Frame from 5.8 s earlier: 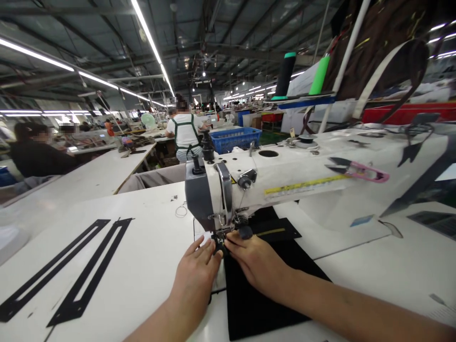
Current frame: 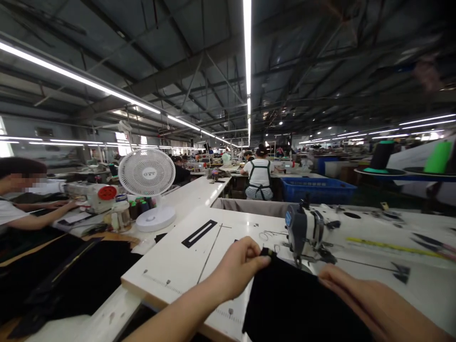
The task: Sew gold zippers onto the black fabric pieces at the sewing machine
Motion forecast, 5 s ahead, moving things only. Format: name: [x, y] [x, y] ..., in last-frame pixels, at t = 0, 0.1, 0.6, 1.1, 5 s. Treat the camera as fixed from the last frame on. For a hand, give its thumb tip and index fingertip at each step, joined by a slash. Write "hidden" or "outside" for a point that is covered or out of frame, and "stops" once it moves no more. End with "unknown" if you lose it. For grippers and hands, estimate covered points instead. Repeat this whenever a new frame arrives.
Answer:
black fabric piece with gold zipper: [296, 306] [295, 303] [313, 298] [310, 325] [327, 323]
black slotted zipper frame strip: hidden hidden [235, 262] [235, 262] [255, 292]
left hand: [273, 266]/[260, 262] [275, 258]/[265, 255] [282, 314]/[277, 304] [261, 291]/[274, 286] [247, 305]/[256, 291]
right hand: [319, 284]/[324, 292] [316, 280]/[319, 285] [316, 267]/[307, 269] unknown

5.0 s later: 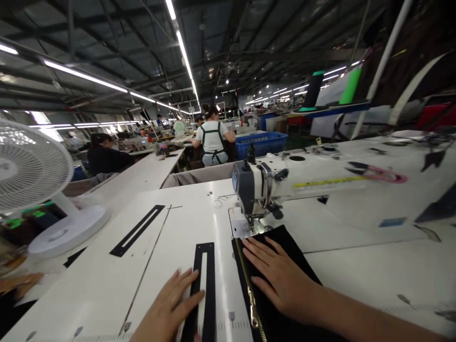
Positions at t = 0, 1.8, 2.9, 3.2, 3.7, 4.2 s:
black fabric piece with gold zipper: [278, 285] [298, 260] [290, 240] stops
black slotted zipper frame strip: [202, 293] [270, 261] [266, 241] [268, 237] stops
left hand: [194, 314]/[204, 289] [253, 264]/[261, 254] [257, 237]/[260, 232] stops
right hand: [255, 279]/[242, 252] [278, 269]/[263, 239] [275, 248]/[257, 228] [277, 250]/[259, 230] [277, 248]/[259, 231] [278, 247]/[259, 226]

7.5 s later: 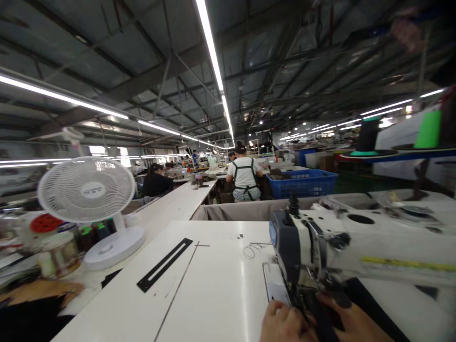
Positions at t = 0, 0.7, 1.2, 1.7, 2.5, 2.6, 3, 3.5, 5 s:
black fabric piece with gold zipper: [353, 309] [357, 332] [365, 328] [363, 317] [358, 309] [357, 306] [353, 300] [350, 299] outside
black slotted zipper frame strip: [318, 315] [322, 331] [320, 326] [316, 309] [312, 303] [312, 301] [309, 299] [308, 298] [341, 297]
left hand: [306, 324]/[301, 335] [307, 335]/[323, 334] outside [308, 326]/[318, 326] [307, 317]/[314, 320] [304, 312]/[311, 314] [300, 310]/[309, 310] [300, 308]/[307, 310] outside
right hand: [314, 319]/[304, 317] [315, 290]/[318, 303] outside [340, 340]/[324, 340] [334, 327]/[323, 333] [331, 322]/[322, 330] [329, 310]/[319, 314] [325, 305]/[321, 314] unknown

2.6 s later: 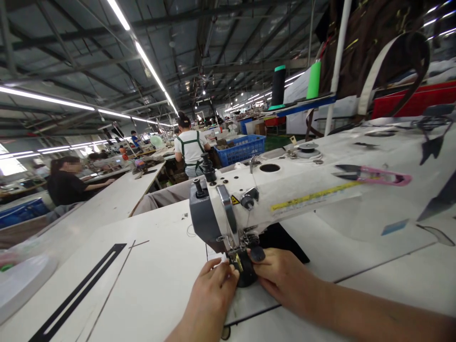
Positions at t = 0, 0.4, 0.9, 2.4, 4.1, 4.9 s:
black fabric piece with gold zipper: [272, 249] [270, 244] [268, 244] [298, 278] [303, 309] [294, 302]
black slotted zipper frame strip: [242, 261] [240, 260] [239, 259] [260, 249] [267, 258] [276, 254]
left hand: [234, 278]/[241, 276] [232, 275]/[240, 271] [232, 274]/[238, 272] outside/[297, 311] [234, 289]/[242, 281] [235, 279]/[242, 277]
right hand: [256, 273]/[250, 282] [254, 262]/[248, 269] [252, 259]/[249, 268] unknown

